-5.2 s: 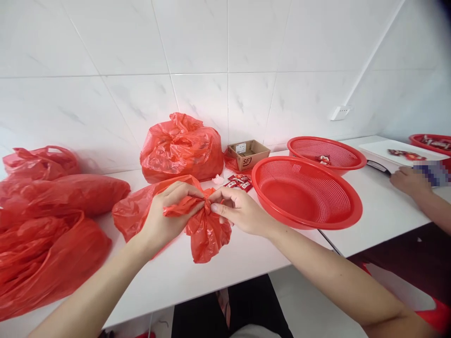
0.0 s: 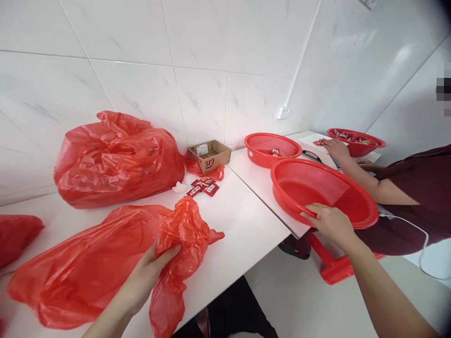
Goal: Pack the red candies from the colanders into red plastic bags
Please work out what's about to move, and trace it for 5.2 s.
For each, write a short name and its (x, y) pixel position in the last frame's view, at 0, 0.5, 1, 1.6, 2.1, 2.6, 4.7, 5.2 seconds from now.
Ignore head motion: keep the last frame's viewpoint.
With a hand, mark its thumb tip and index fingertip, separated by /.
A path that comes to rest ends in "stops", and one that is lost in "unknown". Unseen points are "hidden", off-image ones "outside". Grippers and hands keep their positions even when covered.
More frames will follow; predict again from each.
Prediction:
red plastic bag: (180, 258) (186, 246) (170, 244) (194, 221) (187, 234) (187, 249) (194, 239) (177, 247)
red plastic colander: (323, 193) (330, 177) stops
bunch of red candy packets: (203, 187) (203, 187) (203, 187) (203, 187) (203, 187) (203, 187) (196, 235) (170, 246)
left hand: (182, 243)/(180, 237) (187, 231)/(194, 232) unknown
right hand: (303, 211)/(305, 212) (221, 236)/(219, 211) (187, 239)/(186, 221) (205, 213)/(208, 217) (179, 251)/(170, 259) (212, 230)/(205, 222) (190, 227)/(192, 230) (225, 225)/(215, 226)

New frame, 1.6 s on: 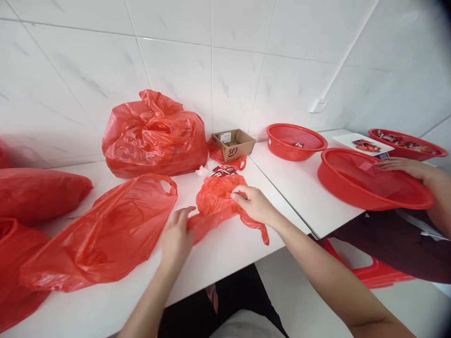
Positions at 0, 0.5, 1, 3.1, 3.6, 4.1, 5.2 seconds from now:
red plastic bag: (220, 202) (217, 211) (215, 224) (219, 218) (208, 220) (223, 204) (200, 208)
bunch of red candy packets: (224, 171) (224, 171) (224, 171) (220, 215) (200, 219) hidden hidden
left hand: (191, 228)/(196, 210) (191, 222)/(189, 213) (170, 230)/(172, 225) (198, 231)/(197, 202) (153, 220)/(156, 211) unknown
right hand: (233, 195)/(234, 201) (211, 224)/(200, 230) (239, 212)/(230, 205) (215, 206)/(215, 210) (253, 209)/(242, 209) (266, 146)/(263, 143) (197, 171)/(186, 169)

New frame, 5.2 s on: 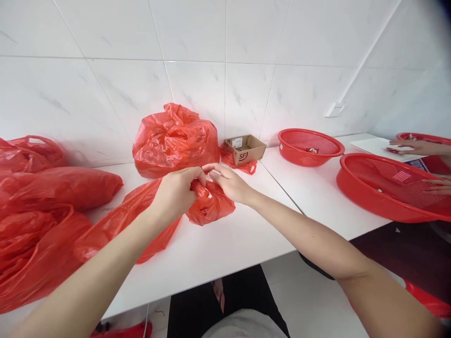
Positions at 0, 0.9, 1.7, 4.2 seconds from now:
red plastic bag: (210, 204) (215, 194) (207, 197) hidden
red plastic bag: (127, 223) (127, 223) (127, 223) (162, 229)
left hand: (194, 191)/(204, 189) (197, 187)/(208, 194) (217, 191)/(217, 191) (149, 252)/(148, 241)
right hand: (209, 171)/(199, 170) (224, 169)/(226, 173) (221, 192)/(220, 185) (212, 204)/(206, 197)

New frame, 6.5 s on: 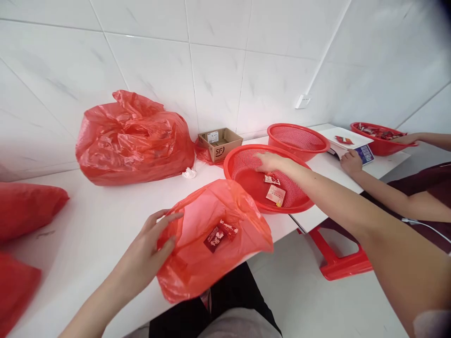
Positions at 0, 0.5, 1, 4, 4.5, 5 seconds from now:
red plastic bag: (211, 239) (223, 259) (231, 270) (177, 256) (171, 287) (154, 255)
red and white candy packets: (272, 179) (268, 176) (219, 241) hidden hidden hidden
left hand: (173, 238)/(182, 217) (195, 294)/(203, 270) (180, 267)/(196, 240) unknown
right hand: (255, 171)/(252, 160) (262, 176)/(257, 174) (222, 241)/(196, 235) (254, 177)/(247, 180) (224, 191)/(211, 190) (209, 182)/(196, 179)

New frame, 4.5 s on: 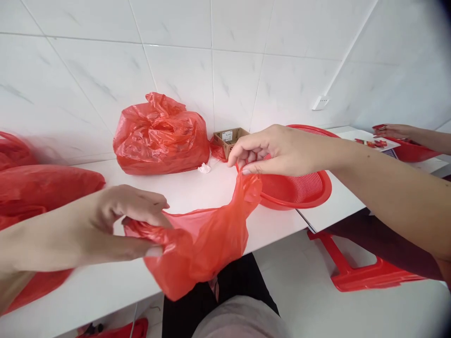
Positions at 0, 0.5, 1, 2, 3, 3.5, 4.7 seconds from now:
red plastic bag: (201, 239) (188, 217) (191, 224) (189, 206) (204, 221) (205, 220) (200, 226)
right hand: (243, 173)/(232, 172) (231, 165)/(221, 162) (183, 181)/(183, 167) (221, 160)/(222, 170) (210, 199)/(209, 203) (211, 192)/(210, 195) (196, 187)/(198, 190)

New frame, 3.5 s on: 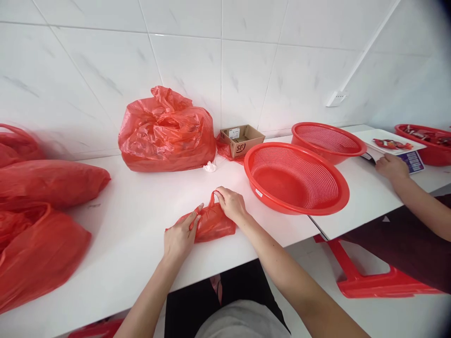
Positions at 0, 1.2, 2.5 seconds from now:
red plastic bag: (210, 222) (205, 230) (198, 231)
left hand: (196, 218)/(199, 208) (190, 204)/(201, 201) (190, 215)/(193, 203)
right hand: (217, 193)/(216, 195) (201, 188)/(204, 191) (201, 217)/(196, 204)

